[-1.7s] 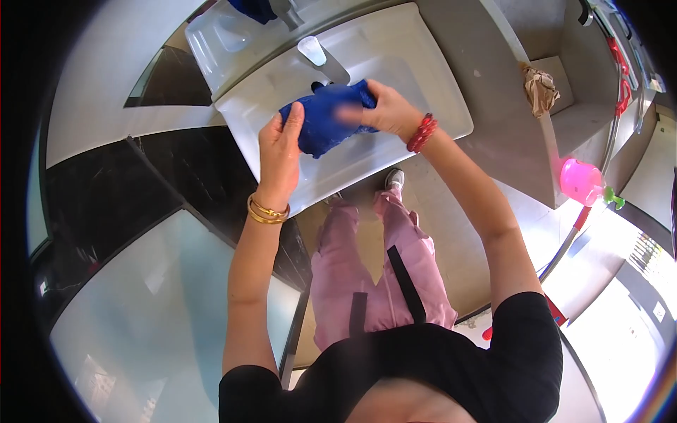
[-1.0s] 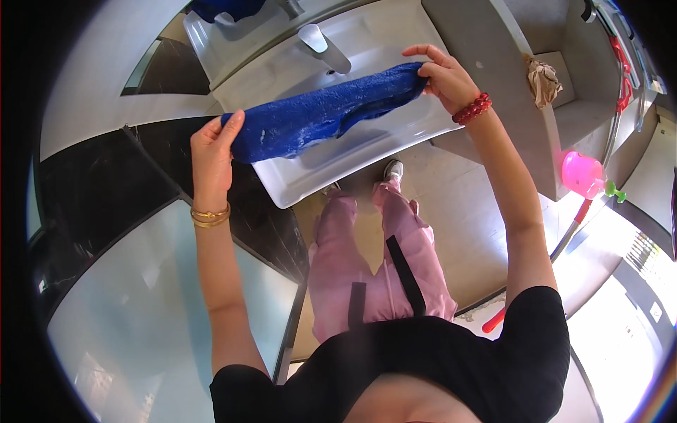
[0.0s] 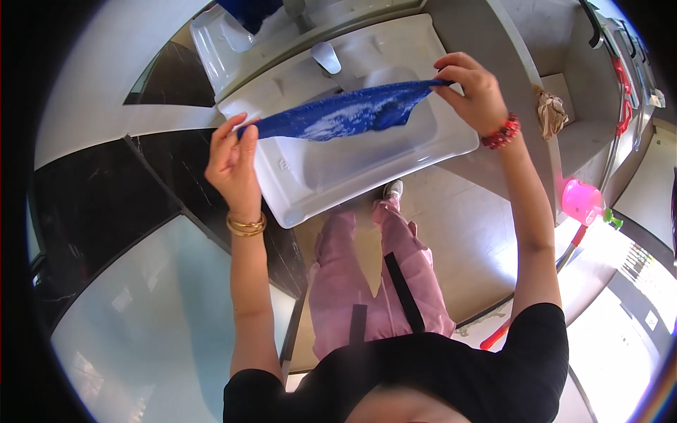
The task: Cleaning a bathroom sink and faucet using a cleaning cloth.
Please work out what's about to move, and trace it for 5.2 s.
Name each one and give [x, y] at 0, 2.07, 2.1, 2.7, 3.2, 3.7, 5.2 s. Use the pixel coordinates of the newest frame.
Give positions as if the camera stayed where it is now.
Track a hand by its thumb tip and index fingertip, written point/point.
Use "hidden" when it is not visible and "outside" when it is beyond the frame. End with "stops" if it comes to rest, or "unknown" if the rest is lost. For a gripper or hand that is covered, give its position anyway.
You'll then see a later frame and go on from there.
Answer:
blue cleaning cloth: [344, 112] [305, 144] [312, 140] [312, 146] [355, 131] [311, 110] [346, 133]
left hand: [252, 132]/[252, 124] [300, 131]/[315, 124] [308, 130]/[321, 125] [304, 129]/[325, 124] [344, 138]/[325, 129] [298, 92]/[312, 82] [334, 124]/[325, 119]
right hand: [436, 93]/[438, 85] [292, 159]/[303, 146] [306, 146]/[318, 137] [306, 141]/[312, 136] [372, 117]/[384, 103] [318, 115]/[318, 111] [354, 118]/[364, 103]

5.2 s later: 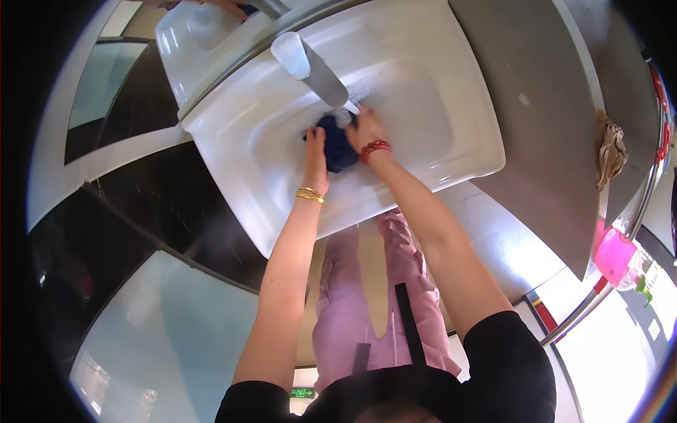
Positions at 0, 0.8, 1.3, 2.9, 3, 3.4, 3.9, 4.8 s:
blue cleaning cloth: [336, 143] [343, 142] [388, 129] [353, 78] [341, 85] [365, 73] [318, 156] [322, 146]
left hand: [320, 133]/[311, 126] [314, 131]/[330, 128] [373, 131]/[372, 125] [368, 101]/[331, 96] [381, 108]/[337, 99] [395, 103]/[371, 96] [294, 147]/[288, 134] [295, 152]/[280, 142]
right hand: [346, 123]/[358, 104] [345, 127]/[355, 111] [396, 106]/[401, 101] [321, 64]/[310, 59] [320, 63]/[306, 59] [379, 59]/[361, 43] [347, 166]/[349, 156] [363, 124]/[376, 112]

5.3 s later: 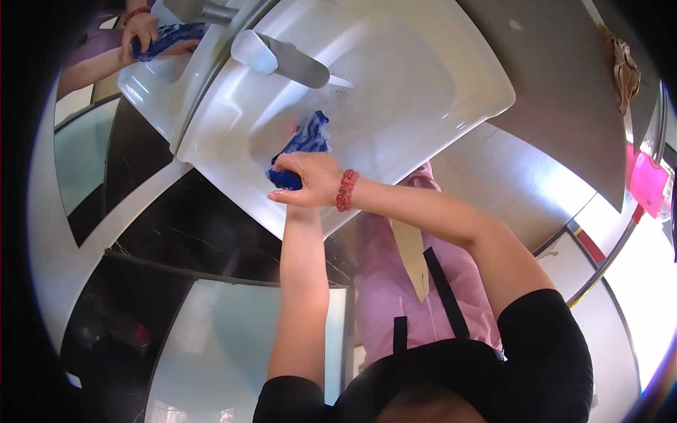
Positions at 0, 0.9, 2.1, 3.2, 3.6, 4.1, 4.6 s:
blue cleaning cloth: [300, 148] [319, 131] [325, 153] [330, 155] [292, 116] [350, 158] [336, 147]
left hand: [298, 121]/[319, 111] [305, 128]/[319, 117] [323, 151]/[345, 165] [331, 164]/[353, 164] [314, 134]/[316, 130] [338, 163]/[375, 165] [360, 159]/[354, 161]
right hand: [275, 197]/[280, 172] [319, 103]/[334, 90] [299, 121]/[299, 111] [301, 125]/[292, 115] [288, 115]/[284, 110] [351, 106]/[324, 107] [310, 121]/[307, 127]

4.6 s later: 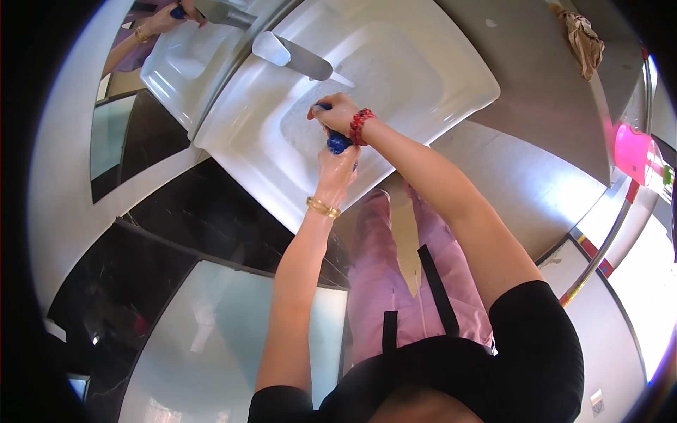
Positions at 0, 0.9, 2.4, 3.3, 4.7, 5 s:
blue cleaning cloth: [337, 139] [347, 140] [323, 143] [305, 198] [311, 193] [305, 198]
left hand: [360, 148]/[354, 151] [338, 151]/[368, 134] [348, 141]/[339, 149] [327, 212]/[311, 211] [332, 209]/[315, 203] [327, 212]/[311, 209]
right hand: [314, 114]/[312, 121] [340, 106]/[320, 99] [289, 111]/[301, 120] [350, 98]/[352, 94] [343, 55]/[336, 58] [310, 63]/[305, 65]

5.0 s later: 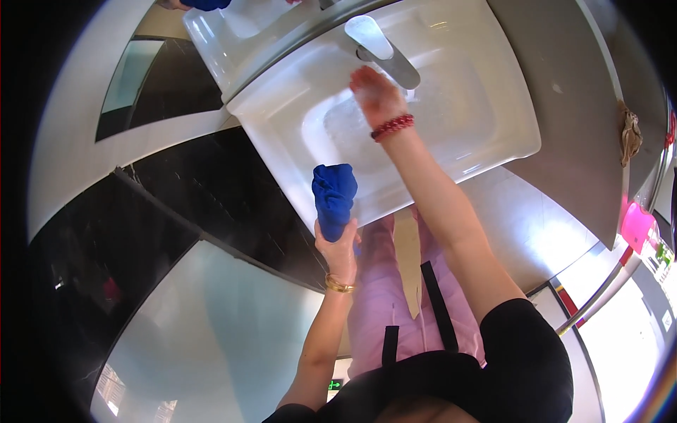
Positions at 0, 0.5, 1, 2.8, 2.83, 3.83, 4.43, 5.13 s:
blue cleaning cloth: [334, 200] [325, 207] [316, 211] [332, 206] [328, 209] [315, 221] [355, 204] [347, 209]
left hand: [354, 220]/[337, 213] [345, 229]/[328, 219] [337, 229]/[321, 222] [351, 226]/[335, 217] [348, 227]/[332, 219] [337, 237]/[322, 229] [367, 227]/[351, 219] [369, 229]/[352, 221]
right hand: [375, 66]/[369, 66] [435, 76]/[428, 75] [321, 124]/[312, 131] [360, 57]/[350, 56] [351, 55]/[341, 54] [437, 97]/[426, 103] [478, 38]/[464, 29] [371, 64]/[361, 67]

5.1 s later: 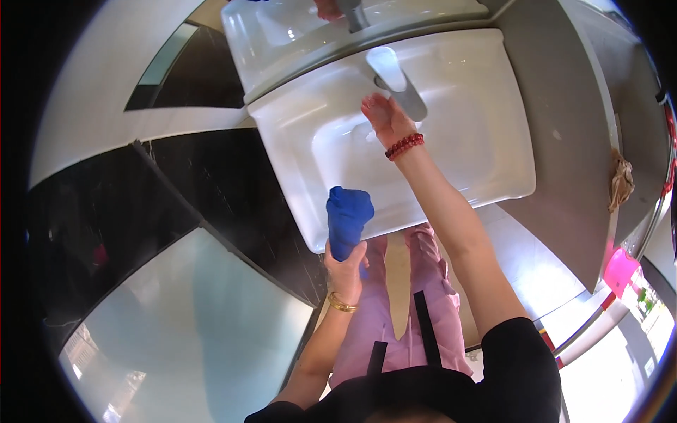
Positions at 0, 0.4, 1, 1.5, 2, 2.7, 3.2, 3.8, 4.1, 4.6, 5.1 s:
blue cleaning cloth: [347, 221] [315, 231] [303, 234] [292, 237] [369, 224] [410, 188] [396, 220] [346, 293] [319, 313] [321, 345] [311, 323]
left hand: [365, 244]/[350, 234] [334, 252]/[318, 241] [319, 256]/[305, 244] [310, 255]/[298, 248] [363, 236]/[377, 245] [412, 211]/[400, 200] [354, 219]/[374, 202] [380, 277]/[360, 237] [376, 272]/[342, 243] [355, 329]/[334, 316] [354, 312]/[337, 302]
right hand: [393, 89]/[384, 90] [313, 138]/[316, 113] [436, 89]/[427, 95] [313, 178]/[305, 155] [388, 188]/[368, 174] [408, 150]/[403, 158] [427, 232]/[418, 207] [353, 263]/[350, 237] [362, 323]/[342, 310] [401, 115]/[405, 76] [438, 136]/[420, 134]

